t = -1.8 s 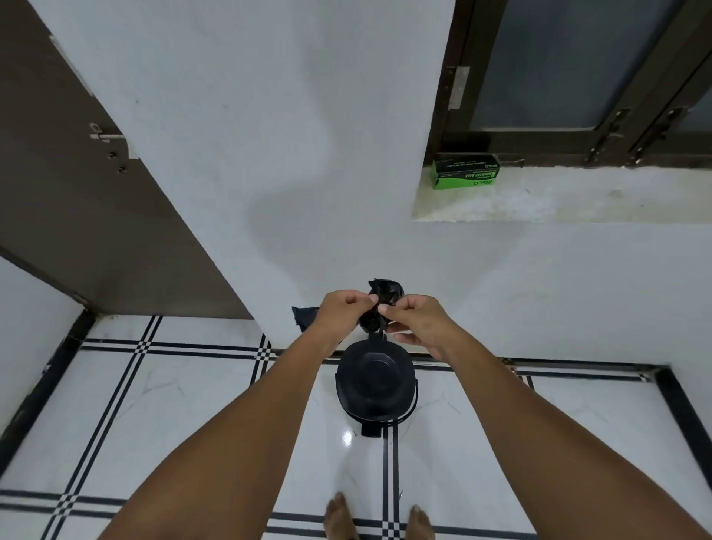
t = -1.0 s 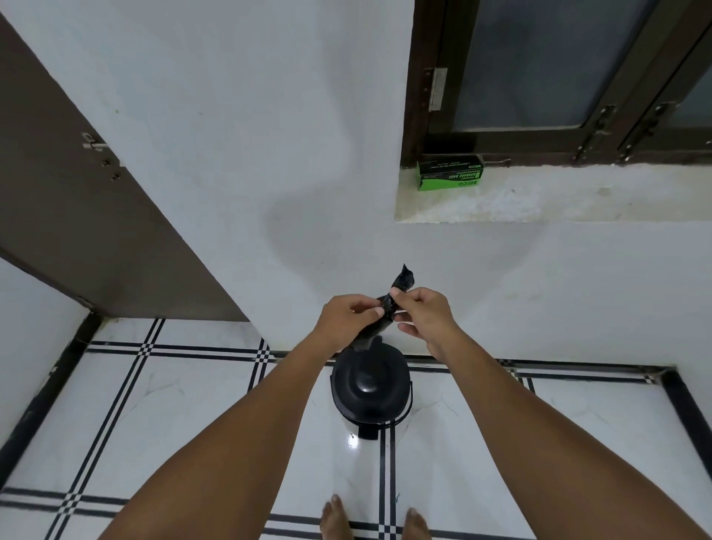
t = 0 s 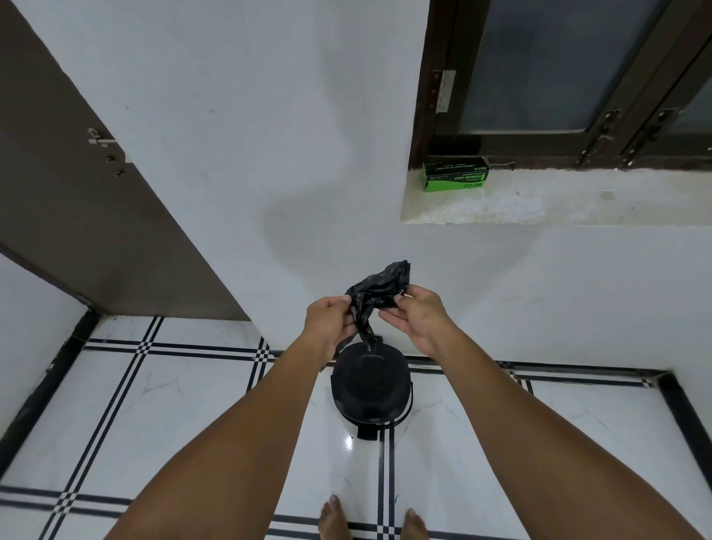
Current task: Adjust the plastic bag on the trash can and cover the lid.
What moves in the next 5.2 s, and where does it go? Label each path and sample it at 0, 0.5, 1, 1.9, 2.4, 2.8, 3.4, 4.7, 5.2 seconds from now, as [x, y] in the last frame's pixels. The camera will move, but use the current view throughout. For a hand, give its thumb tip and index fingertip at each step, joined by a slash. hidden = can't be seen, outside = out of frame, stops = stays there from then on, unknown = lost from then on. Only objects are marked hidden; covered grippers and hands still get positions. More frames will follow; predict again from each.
black plastic trash bag: [376, 292] [373, 323] [376, 323] [371, 327] [364, 353] [372, 349] [349, 346] [379, 380] [369, 393]
left hand: [347, 301]/[354, 304] [358, 309]/[359, 310] [324, 325]/[329, 312] [327, 294]/[344, 328] [337, 314]/[354, 326] [347, 333]/[339, 337] [309, 338]/[317, 338] [357, 379]/[366, 370] [332, 383]/[329, 391]
right hand: [397, 302]/[386, 290] [401, 300]/[396, 299] [431, 313]/[433, 300] [405, 328]/[409, 336] [369, 337]/[380, 328] [416, 337]/[421, 339] [366, 328]/[370, 339] [400, 389]/[394, 396] [407, 406]/[402, 407]

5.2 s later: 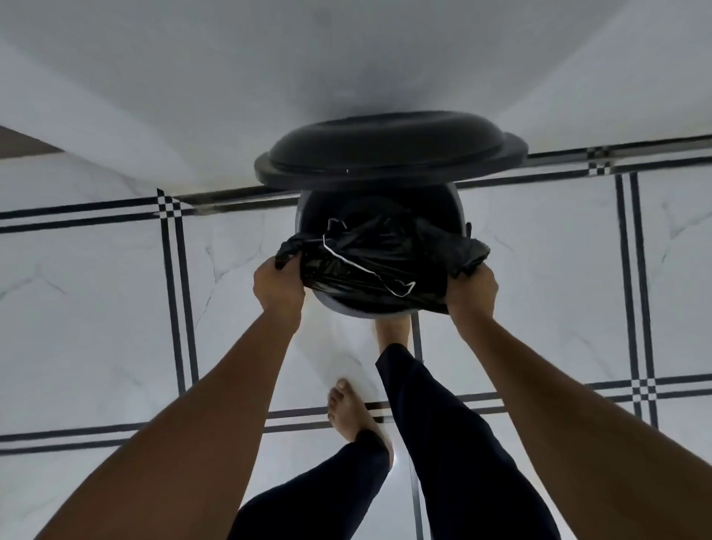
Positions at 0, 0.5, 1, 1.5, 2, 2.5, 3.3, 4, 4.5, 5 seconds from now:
black plastic trash bag: [380, 262] [383, 290] [387, 274] [380, 238] [379, 234] [377, 234] [372, 234] [369, 230] [368, 235] [367, 236]
left hand: [297, 254]/[295, 273] [302, 287]/[305, 297] [286, 262]/[289, 275] [276, 209]/[280, 231] [283, 200]/[284, 193] [300, 190]/[296, 193] [376, 271]/[363, 245] [389, 252]/[384, 253] [388, 226]/[385, 218] [373, 246]/[366, 244]
right hand: [462, 273]/[453, 276] [455, 288]/[461, 293] [455, 273]/[460, 273] [457, 210]/[470, 214] [457, 183]/[464, 171] [448, 159]/[440, 181] [431, 172]/[435, 176] [430, 173]/[439, 179] [432, 175]/[437, 179] [431, 174]/[439, 172]

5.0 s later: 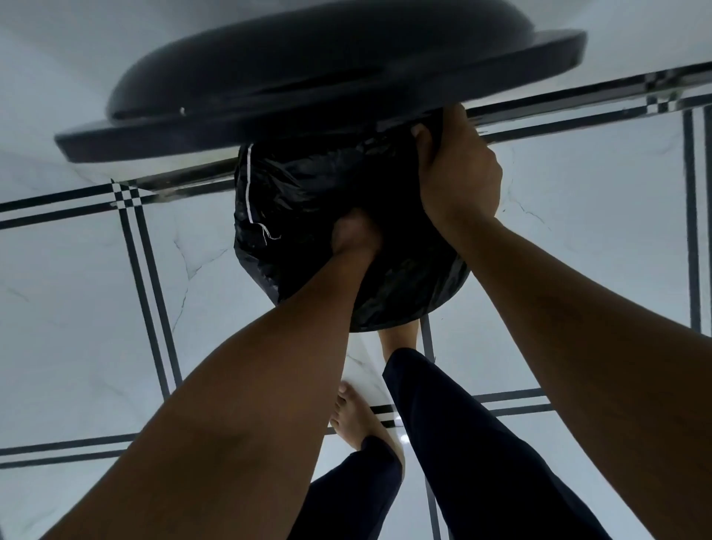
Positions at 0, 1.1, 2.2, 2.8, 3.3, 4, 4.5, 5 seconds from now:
black plastic trash bag: [350, 217] [345, 208] [353, 215] [355, 220] [360, 213] [355, 211] [347, 215] [248, 195]
left hand: [362, 228]/[356, 225] [376, 258]/[369, 257] [265, 117]/[265, 155] [253, 282]/[277, 278] [247, 291]/[272, 280] [223, 214]/[250, 224] [229, 199]/[213, 206] [161, 161]/outside
right hand: [429, 122]/[441, 120] [424, 189]/[427, 132] [390, 79]/[414, 105] [467, 201]/[486, 210] [509, 240]/[476, 252] [492, 145]/[474, 166] [429, 175]/[470, 151] [304, 151]/[309, 77]

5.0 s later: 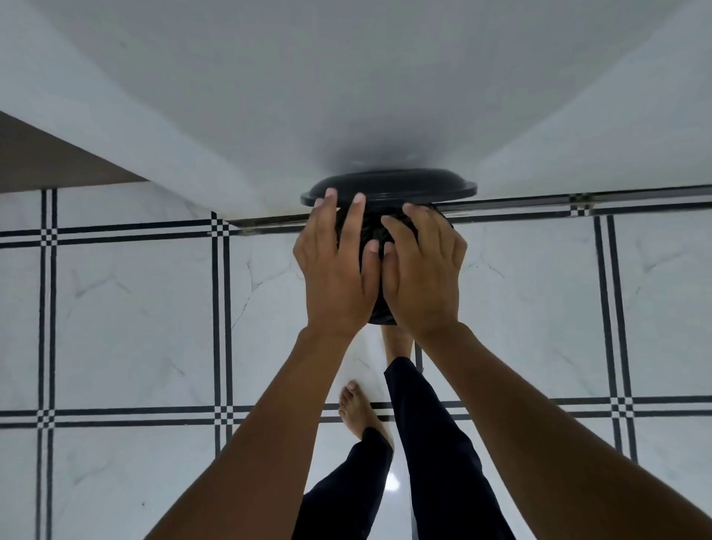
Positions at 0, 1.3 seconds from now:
round black trash can lid: [389, 186] [387, 247]
left hand: [364, 236]/[351, 198] [373, 301]/[371, 276]
right hand: [397, 238]/[396, 219] [395, 298]/[401, 276]

